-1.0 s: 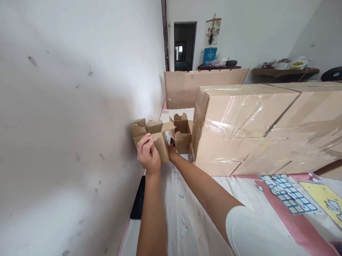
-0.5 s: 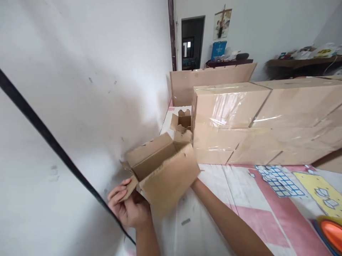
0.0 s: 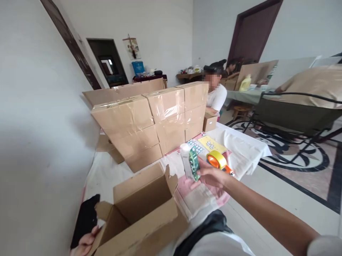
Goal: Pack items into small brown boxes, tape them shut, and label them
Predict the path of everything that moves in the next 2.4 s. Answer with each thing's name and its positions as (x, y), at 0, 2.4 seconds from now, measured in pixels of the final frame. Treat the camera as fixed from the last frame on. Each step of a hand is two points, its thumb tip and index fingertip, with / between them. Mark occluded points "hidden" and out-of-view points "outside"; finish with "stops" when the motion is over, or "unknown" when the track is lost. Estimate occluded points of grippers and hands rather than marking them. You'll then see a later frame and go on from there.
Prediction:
small brown cardboard box: (140, 213) (175, 199)
green and white packet: (190, 162) (180, 198)
right hand: (195, 176)/(186, 164) (198, 195)/(193, 167)

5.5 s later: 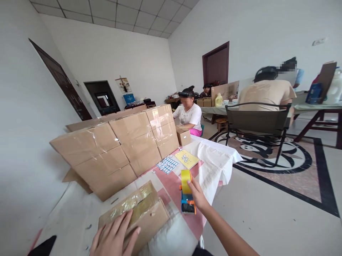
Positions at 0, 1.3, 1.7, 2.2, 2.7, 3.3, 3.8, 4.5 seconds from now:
orange and blue tape dispenser with yellow tape: (187, 191) hidden (186, 195) (188, 199) (191, 203) (191, 210) (193, 209) (192, 212)

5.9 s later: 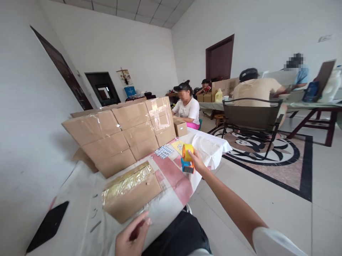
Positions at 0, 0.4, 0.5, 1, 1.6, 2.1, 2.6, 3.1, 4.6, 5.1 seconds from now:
small brown cardboard box: (131, 191) (131, 191) (131, 191) (131, 191) (131, 191) (131, 191) (131, 191) (131, 191) (131, 183) (129, 182)
orange and blue tape dispenser with yellow tape: (188, 158) (182, 157) stops
strip of clear tape: (158, 217) (151, 196) (151, 198) (146, 200) (133, 199) (128, 214) (127, 216) (129, 217) hidden hidden
left hand: (150, 219)/(147, 213) (143, 201)/(141, 196) (143, 200)/(142, 195) (146, 204)/(146, 199) (123, 213)/(114, 209) (122, 221)/(112, 212) (121, 225)/(110, 217) (131, 224)/(126, 220) (129, 194)/(129, 181) (129, 191)/(128, 176)
right hand: (188, 150)/(186, 151) (178, 153)/(181, 152) (173, 161)/(174, 158) (148, 194)/(147, 199) (145, 184)/(146, 189) (131, 188)/(131, 199) (132, 187)/(136, 202) (129, 211)/(132, 213) (166, 142)/(169, 142) (166, 153)/(166, 152)

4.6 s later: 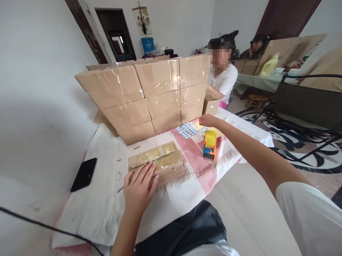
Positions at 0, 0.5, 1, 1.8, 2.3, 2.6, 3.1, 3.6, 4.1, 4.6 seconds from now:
sheet of blue-bordered labels: (187, 130) (187, 130) (185, 127) (191, 123) (190, 130) (190, 130) stops
small white label sticker: hidden hidden hidden hidden (199, 142) (201, 149) (196, 154) (183, 153) (180, 157) hidden
left hand: (156, 176)/(157, 165) (155, 174)/(156, 160) (153, 151)/(155, 152) (185, 116)/(186, 121) (188, 130)/(186, 127) (188, 131)/(187, 127) (175, 124)/(167, 128) (130, 155)/(131, 161) stops
right hand: (196, 122)/(199, 123) (191, 133)/(190, 133) (187, 122)/(188, 125) (195, 122)/(197, 126) (200, 141)/(201, 146) (202, 148)/(202, 155) (196, 154)/(194, 155) (184, 153)/(182, 153) (180, 154)/(181, 160) (179, 157)/(184, 162)

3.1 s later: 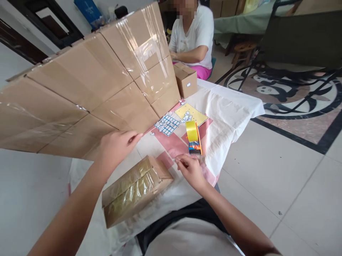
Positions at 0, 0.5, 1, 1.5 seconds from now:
small white label sticker: (176, 161) (164, 162) (162, 168) hidden
left hand: (140, 136)/(134, 141) (99, 193)/(104, 197) stops
right hand: (177, 161)/(175, 163) (163, 165)/(163, 160) (160, 164)/(163, 171) (161, 168)/(167, 171)

